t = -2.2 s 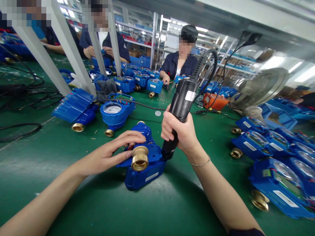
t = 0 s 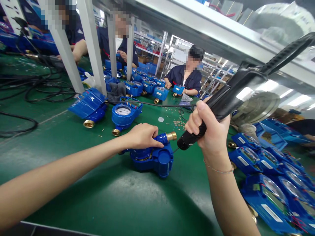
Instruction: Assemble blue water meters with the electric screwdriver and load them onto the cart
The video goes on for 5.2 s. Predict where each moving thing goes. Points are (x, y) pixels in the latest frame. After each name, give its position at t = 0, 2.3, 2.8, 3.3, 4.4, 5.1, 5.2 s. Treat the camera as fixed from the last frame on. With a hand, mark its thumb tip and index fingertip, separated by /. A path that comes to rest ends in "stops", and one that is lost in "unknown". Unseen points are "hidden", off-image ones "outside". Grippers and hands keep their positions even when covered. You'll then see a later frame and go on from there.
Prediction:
black electric screwdriver: (217, 110) hidden (209, 108) hidden (181, 124) (179, 121) (180, 121)

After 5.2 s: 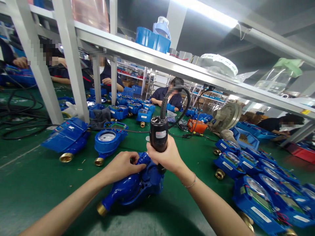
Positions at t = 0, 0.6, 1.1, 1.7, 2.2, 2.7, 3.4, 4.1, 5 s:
blue water meter with brass fittings: (134, 184) (135, 184) (141, 180) (143, 175) (149, 183) (148, 185) (147, 184) (144, 184) (140, 187)
black electric screwdriver: (158, 140) (163, 136) (178, 160) (181, 164) (181, 162) stops
left hand: (146, 164)/(138, 167) (147, 165)/(136, 168) (143, 193)/(141, 164) (140, 185)/(149, 158) (150, 173)/(149, 168) (145, 175)/(147, 147) (154, 177)/(157, 160) (160, 180)/(157, 162) (149, 192)/(164, 182)

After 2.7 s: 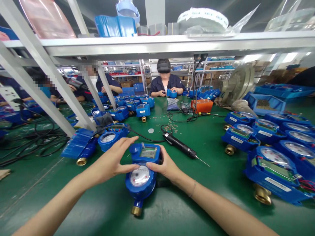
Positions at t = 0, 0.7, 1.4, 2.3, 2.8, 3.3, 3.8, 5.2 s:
blue water meter with brass fittings: (142, 172) (143, 171) (140, 171) (135, 174) (137, 172) stops
left hand: (138, 164)/(139, 139) (150, 164)/(153, 148) (156, 165)/(152, 150) (144, 178)/(158, 167) (146, 180)/(160, 149) (146, 175)/(163, 154) (142, 182)/(158, 152) (141, 178)/(156, 158)
right hand: (146, 166)/(152, 147) (147, 169)/(153, 147) (145, 171)/(153, 147) (150, 182)/(154, 151) (146, 187)/(151, 150) (145, 187)/(151, 149) (143, 191)/(149, 152) (142, 187)/(151, 152)

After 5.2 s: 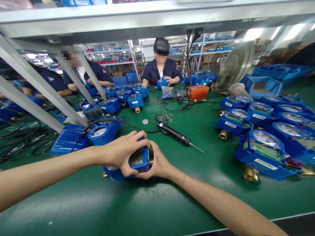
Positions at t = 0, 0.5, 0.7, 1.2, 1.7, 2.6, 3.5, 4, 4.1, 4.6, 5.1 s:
blue water meter with brass fittings: (127, 163) (127, 164) (127, 164) (131, 170) (132, 172) (130, 170) (127, 168) (122, 174) (118, 177) (112, 179) (109, 181)
black electric screwdriver: (175, 134) (175, 134) (175, 134) (175, 134) (175, 134) (175, 134) (178, 129) (176, 136) (169, 135) (164, 137) (157, 152)
left hand: (133, 169)/(148, 149) (134, 170)/(148, 149) (133, 171)/(147, 150) (142, 163)/(144, 144) (143, 161)/(142, 145) (142, 163)/(144, 144) (115, 165)/(112, 153) (106, 178)/(104, 170) (101, 181)/(99, 175) (95, 187)/(93, 180) (95, 186)/(97, 178)
right hand: (136, 177)/(143, 143) (136, 179)/(143, 145) (137, 177)/(143, 144) (147, 165)/(144, 145) (134, 174)/(145, 142) (136, 171)/(144, 143) (173, 132)/(172, 126) (184, 116)/(178, 123) (177, 115)/(172, 123) (175, 113)/(171, 121) (167, 136)/(167, 139)

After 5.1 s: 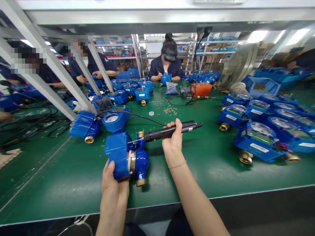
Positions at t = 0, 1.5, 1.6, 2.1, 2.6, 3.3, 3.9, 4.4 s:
black electric screwdriver: (170, 132) (166, 137) (166, 139) (165, 143) (162, 148) (165, 146) (162, 146) (161, 146)
left hand: (115, 159)/(114, 154) (119, 162)/(112, 156) (121, 162)/(111, 156) (121, 167)/(110, 155) (116, 170)/(106, 155) stops
right hand: (179, 119)/(178, 123) (174, 126)/(173, 129) (174, 125)/(173, 131) (176, 130)/(173, 136) (171, 134)/(170, 139) (174, 134)/(172, 139) (170, 133)/(170, 138) (169, 133)/(170, 138)

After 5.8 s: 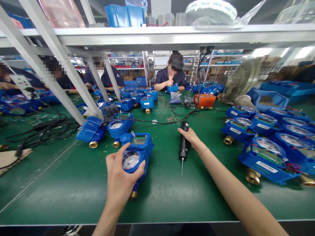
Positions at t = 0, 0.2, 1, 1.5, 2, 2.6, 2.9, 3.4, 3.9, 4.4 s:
blue water meter with brass fittings: (135, 156) (139, 157) (136, 162) (136, 161) (136, 160) (134, 162) (134, 162) (135, 161) (133, 163) (131, 166)
left hand: (144, 160)/(129, 143) (148, 163)/(133, 143) (147, 152)/(148, 138) (143, 151)/(147, 138) (144, 152)/(147, 139) (147, 153)/(147, 142) (147, 154)/(148, 142) (148, 154)/(145, 140) (145, 156)/(146, 139) (147, 157)/(145, 142)
right hand: (178, 129)/(182, 131) (184, 130)/(187, 131) (139, 156)/(145, 138) (138, 157)/(146, 139) (139, 157)/(147, 140) (135, 161)/(145, 140) (135, 161)/(145, 140) (135, 161)/(147, 139) (134, 165)/(147, 141) (132, 167)/(147, 142)

